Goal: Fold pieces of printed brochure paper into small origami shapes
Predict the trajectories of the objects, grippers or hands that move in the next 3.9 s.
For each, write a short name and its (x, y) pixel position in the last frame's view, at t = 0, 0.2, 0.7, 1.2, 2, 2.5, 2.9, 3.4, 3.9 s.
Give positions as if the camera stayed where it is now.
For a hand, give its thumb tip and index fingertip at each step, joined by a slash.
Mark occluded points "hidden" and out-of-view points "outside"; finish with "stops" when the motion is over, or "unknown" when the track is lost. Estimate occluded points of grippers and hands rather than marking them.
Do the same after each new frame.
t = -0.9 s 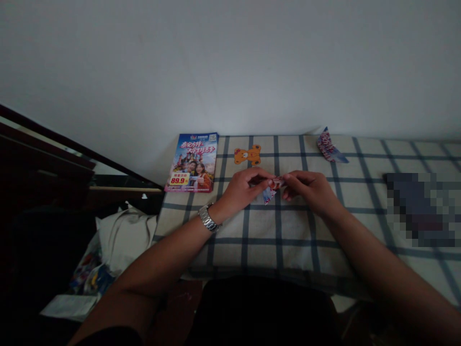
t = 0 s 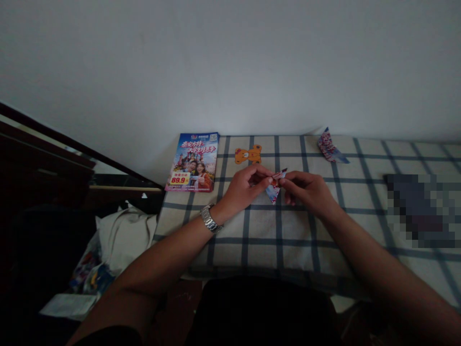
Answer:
folded brochure paper: (274, 186) (275, 188) (276, 196) (274, 196) (274, 190) (275, 187) stops
left hand: (275, 181)/(274, 178) (276, 182)/(274, 179) (277, 186)/(274, 183) (278, 181)/(272, 183) (276, 185)/(274, 187) (276, 183)/(275, 185) (274, 181)/(271, 183) (274, 186)/(274, 186) (269, 183)/(270, 184)
right hand: (280, 182)/(278, 185) (280, 182)/(280, 189) (277, 189)/(281, 194) (276, 190)/(273, 194) (277, 190)/(276, 195) (279, 187)/(276, 191) (279, 184)/(274, 186) (278, 186)/(276, 191) (280, 186)/(274, 187)

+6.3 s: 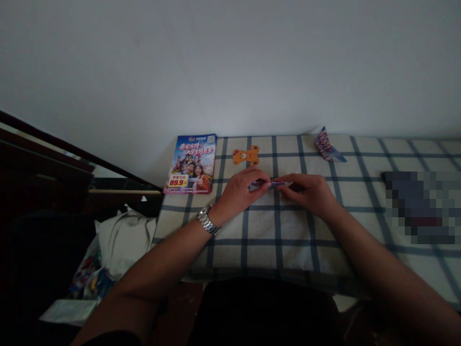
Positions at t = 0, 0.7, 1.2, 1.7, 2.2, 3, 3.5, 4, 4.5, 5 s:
left hand: (269, 185)/(269, 186) (271, 188)/(271, 188) (269, 187)/(271, 185) (262, 180)/(262, 179) (271, 188)/(272, 182) (275, 186)/(271, 172) (275, 185)/(270, 174) (272, 182)/(269, 172) (268, 182)/(273, 174) (265, 180)/(276, 174)
right hand: (278, 190)/(274, 184) (280, 188)/(274, 187) (280, 186)/(276, 183) (280, 182)/(285, 180) (275, 186)/(275, 182) (275, 187)/(274, 180) (271, 192)/(273, 180) (275, 187)/(274, 177) (279, 182)/(276, 174) (282, 179)/(278, 173)

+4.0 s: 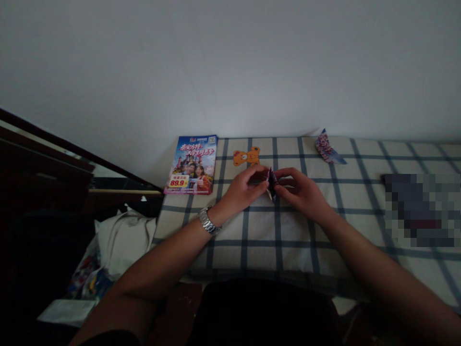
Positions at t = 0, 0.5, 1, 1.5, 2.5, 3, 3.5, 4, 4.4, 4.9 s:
folded brochure paper: (272, 184) (274, 184) (274, 181) (270, 181) (270, 185) (271, 185) (270, 184) (270, 187) (271, 195) (273, 194)
left hand: (272, 184)/(269, 173) (268, 183)/(273, 175) (265, 182)/(276, 176) (264, 184)/(276, 178) (268, 179)/(267, 177) (268, 180)/(265, 177) (270, 179)/(266, 182) (272, 182)/(268, 185) (275, 187)/(271, 192) (274, 185)/(269, 190)
right hand: (275, 189)/(275, 178) (279, 184)/(276, 175) (282, 180)/(278, 174) (278, 185)/(278, 177) (275, 192)/(279, 177) (274, 191)/(273, 188) (275, 189)/(274, 189) (275, 190)/(274, 192) (275, 188)/(277, 197) (276, 187)/(279, 197)

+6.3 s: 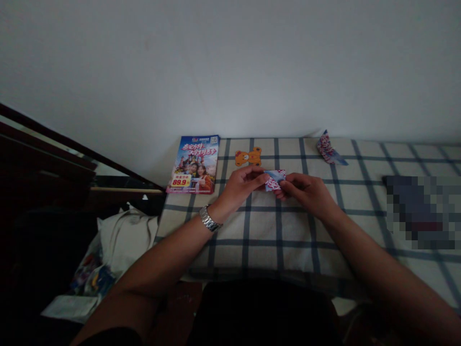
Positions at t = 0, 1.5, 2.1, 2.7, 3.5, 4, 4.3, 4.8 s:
left hand: (270, 177)/(267, 175) (273, 182)/(269, 183) (275, 185)/(267, 192) (270, 179)/(268, 174) (268, 181)/(268, 180) (271, 186)/(272, 185) stops

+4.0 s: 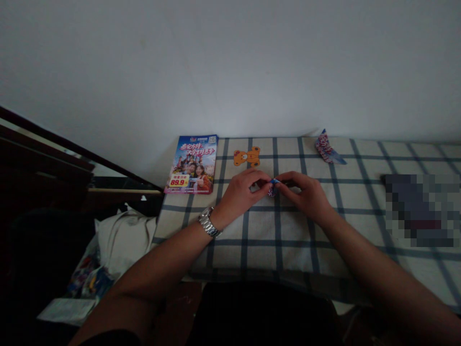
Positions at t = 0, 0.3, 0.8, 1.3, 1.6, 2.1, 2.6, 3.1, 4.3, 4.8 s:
left hand: (269, 186)/(270, 185) (272, 187)/(272, 187) (271, 187)/(271, 188) (272, 185)/(272, 184) (271, 182)/(269, 183) (263, 173)/(260, 172) (257, 176)/(263, 176) (259, 182)/(264, 182) (264, 194)/(267, 187) (266, 192)/(268, 189)
right hand: (276, 187)/(275, 184) (277, 187)/(276, 186) (276, 187)/(276, 189) (278, 185)/(278, 186) (279, 182)/(281, 183) (285, 177)/(285, 174) (286, 180)/(281, 176) (283, 188)/(277, 184) (280, 191)/(281, 187) (278, 193)/(273, 189)

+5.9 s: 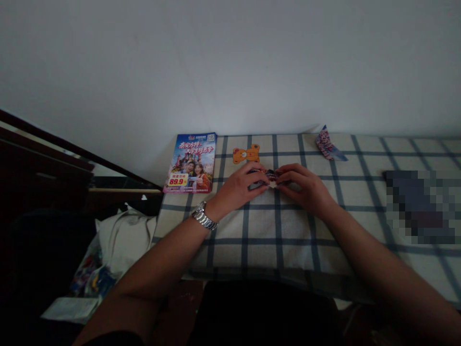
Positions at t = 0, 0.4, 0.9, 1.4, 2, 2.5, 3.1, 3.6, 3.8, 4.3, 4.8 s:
folded brochure paper: (270, 179) (271, 180) (271, 182) (272, 178) (272, 179) (270, 183) (268, 186) (268, 189) (269, 187) stops
right hand: (279, 187)/(277, 185) (280, 187)/(281, 185) (279, 189)/(279, 187) (282, 186)/(284, 184) (283, 185)/(281, 184) (278, 192)/(274, 191) (275, 195)/(271, 195) (276, 197)/(274, 197) (280, 194)/(274, 192) (277, 189)/(274, 181) (275, 186)/(274, 179)

